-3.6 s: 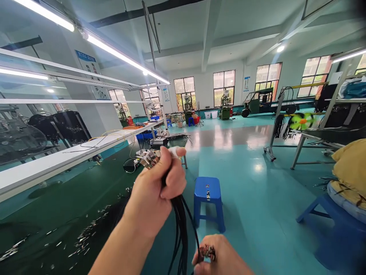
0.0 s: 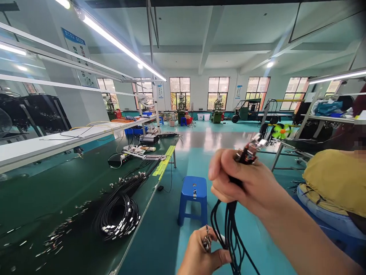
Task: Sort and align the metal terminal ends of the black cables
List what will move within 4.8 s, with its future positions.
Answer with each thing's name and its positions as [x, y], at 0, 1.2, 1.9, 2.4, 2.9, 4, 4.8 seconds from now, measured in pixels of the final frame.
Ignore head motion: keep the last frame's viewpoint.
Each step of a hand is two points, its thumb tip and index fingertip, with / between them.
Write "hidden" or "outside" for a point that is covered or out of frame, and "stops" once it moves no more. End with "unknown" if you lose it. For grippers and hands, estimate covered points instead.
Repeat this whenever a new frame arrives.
bundle of black cables with metal terminals: [230, 222] [227, 233] [187, 205] [180, 218] [180, 220] [181, 194] [186, 184]
left hand: [237, 259]/[228, 248] [248, 235]/[235, 231] [148, 138]/[150, 136] [167, 158]/[168, 162] [178, 161]/[173, 171] [169, 109]/[183, 118] [151, 62]/[167, 70]
right hand: [220, 152]/[215, 179] [208, 199]/[197, 207] [238, 260]/[233, 262] [245, 219]/[238, 218] [225, 227]/[218, 229] [208, 253]/[204, 256] [206, 274]/[205, 273]

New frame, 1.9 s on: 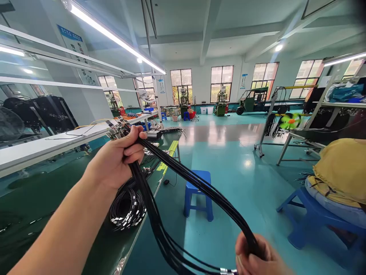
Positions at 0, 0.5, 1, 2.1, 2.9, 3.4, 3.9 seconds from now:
bundle of black cables with metal terminals: [183, 202] [177, 215] [176, 217] [175, 192] [177, 183] [190, 187] [194, 207]
left hand: [140, 135]/[141, 132] [159, 155]/[161, 159] [170, 158]/[165, 168] [155, 102]/[172, 111] [124, 44]/[143, 52] [175, 84]/[180, 88] [167, 125]/[160, 133]
right hand: [238, 256]/[233, 256] [246, 214]/[239, 212] [224, 222]/[218, 224] [206, 249]/[202, 251] [204, 269]/[204, 268] [222, 237]/[209, 201] [236, 203]/[225, 213]

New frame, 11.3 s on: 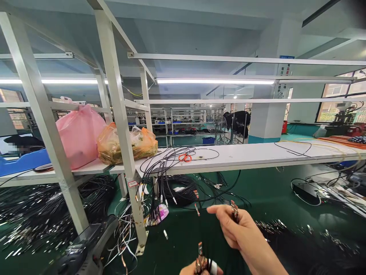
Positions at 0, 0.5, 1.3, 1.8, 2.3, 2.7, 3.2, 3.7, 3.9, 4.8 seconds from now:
bundle of black cables with metal terminals: [220, 248] outside [228, 268] [233, 274] outside [245, 272] [214, 258] [204, 270] [202, 273] [233, 273]
right hand: [219, 208]/[210, 211] [247, 202]/[244, 213] [209, 238]/[209, 237] [211, 244]/[213, 250] [213, 237]/[215, 244] [222, 225]/[223, 238] [198, 258]/[201, 267] outside outside [210, 235]/[213, 242]

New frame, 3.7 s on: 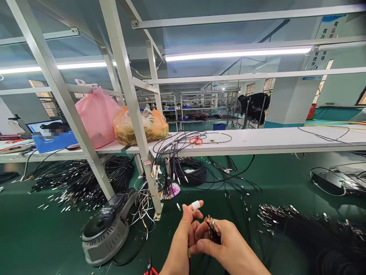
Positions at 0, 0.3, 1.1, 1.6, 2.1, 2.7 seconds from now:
bundle of black cables with metal terminals: [213, 237] [211, 238] [240, 242] [228, 241] [209, 227] [228, 247]
left hand: [186, 203]/[202, 205] [195, 202]/[208, 205] unknown
right hand: [197, 246]/[195, 245] [201, 245]/[197, 246] [219, 210]/[221, 215] [220, 197]/[215, 197] [221, 219]/[217, 217] [215, 193]/[205, 197]

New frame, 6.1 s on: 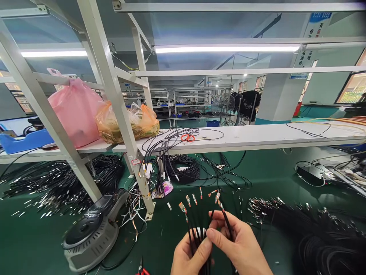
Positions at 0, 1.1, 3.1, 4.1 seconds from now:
bundle of black cables with metal terminals: [206, 237] [207, 235] [157, 215] [184, 236]
right hand: [208, 227]/[207, 216] [208, 218]/[207, 219] unknown

